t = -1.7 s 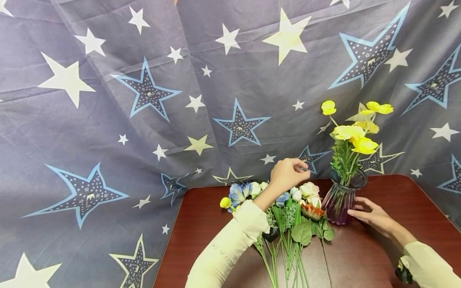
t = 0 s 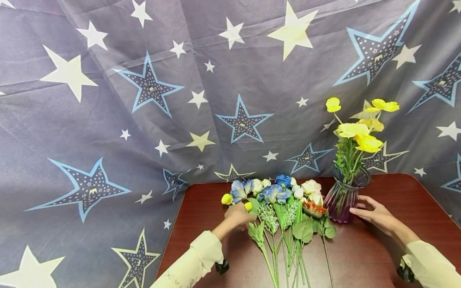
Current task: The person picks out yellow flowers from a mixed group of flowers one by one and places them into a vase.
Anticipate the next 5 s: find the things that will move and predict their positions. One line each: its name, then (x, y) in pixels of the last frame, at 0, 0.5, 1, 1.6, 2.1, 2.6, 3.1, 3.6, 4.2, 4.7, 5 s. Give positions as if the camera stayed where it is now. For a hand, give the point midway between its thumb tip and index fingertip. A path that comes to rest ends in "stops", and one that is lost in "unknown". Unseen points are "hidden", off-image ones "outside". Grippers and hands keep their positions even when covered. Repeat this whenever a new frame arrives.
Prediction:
yellow flower sprig: (251, 224) (251, 224) (251, 224) (251, 224) (251, 225) (252, 224) (250, 222) (252, 208) (259, 177) (264, 162) (272, 147)
left hand: (246, 221) (246, 230) (247, 238) (252, 250) (256, 253) (259, 253) (256, 248) (253, 233) (256, 208) (262, 191) (271, 179)

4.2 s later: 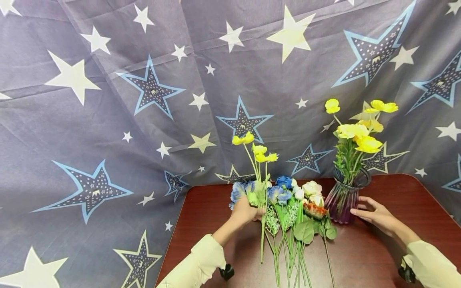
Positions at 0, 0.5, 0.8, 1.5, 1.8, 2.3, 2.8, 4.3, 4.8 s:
yellow flower sprig: (259, 178) (265, 163) (272, 148) (303, 116) (318, 105) (338, 99) (356, 119) (355, 143) (356, 152)
left hand: (257, 208) (262, 192) (271, 179) (307, 150) (321, 140) (338, 137) (349, 151) (343, 176) (348, 173)

